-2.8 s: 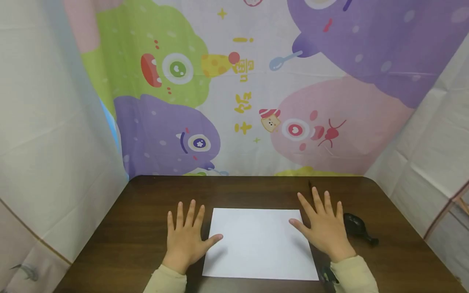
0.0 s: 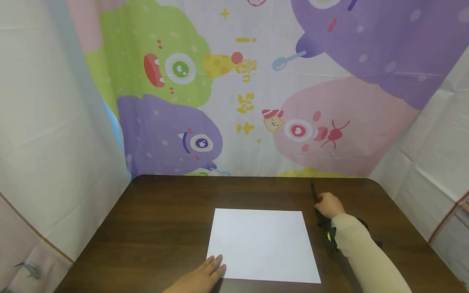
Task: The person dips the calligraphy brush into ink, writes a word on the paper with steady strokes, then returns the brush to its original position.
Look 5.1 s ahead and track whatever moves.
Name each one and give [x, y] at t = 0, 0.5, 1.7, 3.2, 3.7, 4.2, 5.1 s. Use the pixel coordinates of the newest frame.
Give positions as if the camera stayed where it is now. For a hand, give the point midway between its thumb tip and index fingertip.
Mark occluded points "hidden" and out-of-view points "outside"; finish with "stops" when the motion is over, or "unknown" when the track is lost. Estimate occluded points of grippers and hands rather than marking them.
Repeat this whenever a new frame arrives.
dark calligraphy brush: [319, 206] [319, 205] [325, 198] [363, 172] [389, 182] [395, 193] [396, 196]
right hand: [312, 199] [312, 200] [318, 188] [353, 168] [377, 178] [381, 191] [383, 194]

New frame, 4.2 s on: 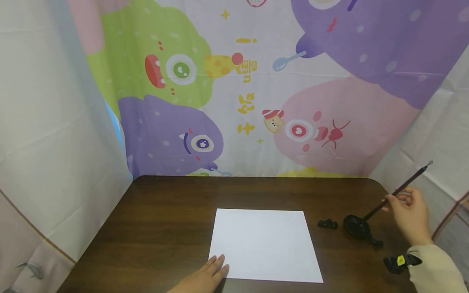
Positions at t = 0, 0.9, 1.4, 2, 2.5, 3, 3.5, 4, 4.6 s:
dark calligraphy brush: [396, 193] [397, 195] [401, 192] [400, 187] [377, 181] [341, 174] [302, 177] [274, 181] [255, 187]
right hand: [382, 191] [384, 193] [389, 189] [388, 184] [364, 178] [330, 173] [295, 175] [267, 180] [249, 186]

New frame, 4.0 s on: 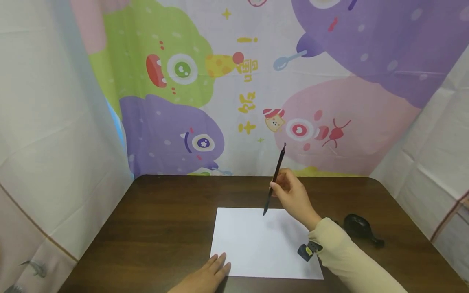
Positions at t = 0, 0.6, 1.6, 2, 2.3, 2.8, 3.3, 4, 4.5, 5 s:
dark calligraphy brush: [275, 180] [256, 186] [240, 192] [234, 193] [232, 194] [232, 196] [231, 198] [230, 201] [229, 204] [228, 207]
right hand: [267, 179] [250, 185] [235, 190] [230, 192] [228, 193] [228, 194] [227, 197] [226, 198] [226, 201] [224, 204]

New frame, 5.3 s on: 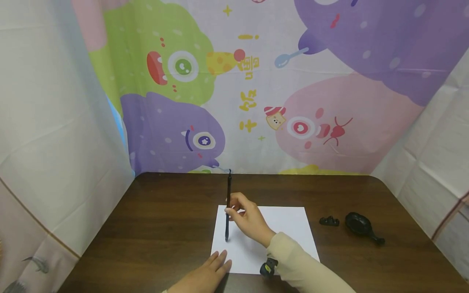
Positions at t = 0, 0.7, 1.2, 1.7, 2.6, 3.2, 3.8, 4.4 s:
dark calligraphy brush: [228, 207] [234, 194] [238, 189] [237, 191] [239, 196] [239, 199] [241, 202] [243, 200]
right hand: [224, 203] [230, 194] [234, 189] [233, 190] [234, 195] [234, 197] [237, 200] [239, 198]

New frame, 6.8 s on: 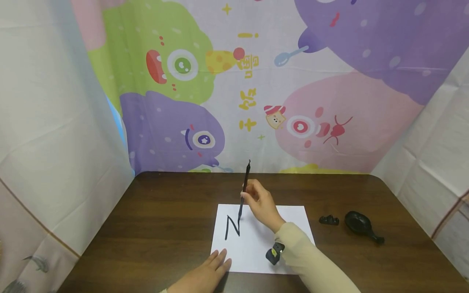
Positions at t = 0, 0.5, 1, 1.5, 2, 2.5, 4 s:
dark calligraphy brush: [244, 190] [244, 189] [247, 187] [248, 190] [247, 192] [248, 195] [251, 201]
right hand: [240, 188] [239, 187] [242, 186] [243, 189] [242, 191] [242, 194] [246, 199]

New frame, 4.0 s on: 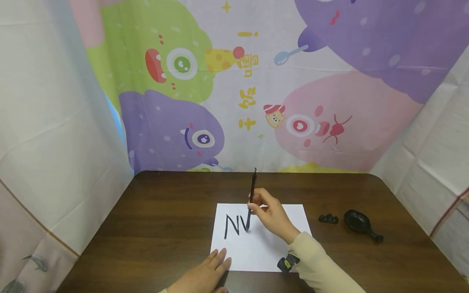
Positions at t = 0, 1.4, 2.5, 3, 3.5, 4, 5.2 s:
dark calligraphy brush: [251, 200] [255, 198] [256, 195] [256, 192] [257, 190] [259, 188] [256, 194]
right hand: [245, 198] [250, 196] [250, 193] [251, 191] [251, 188] [252, 187] [250, 194]

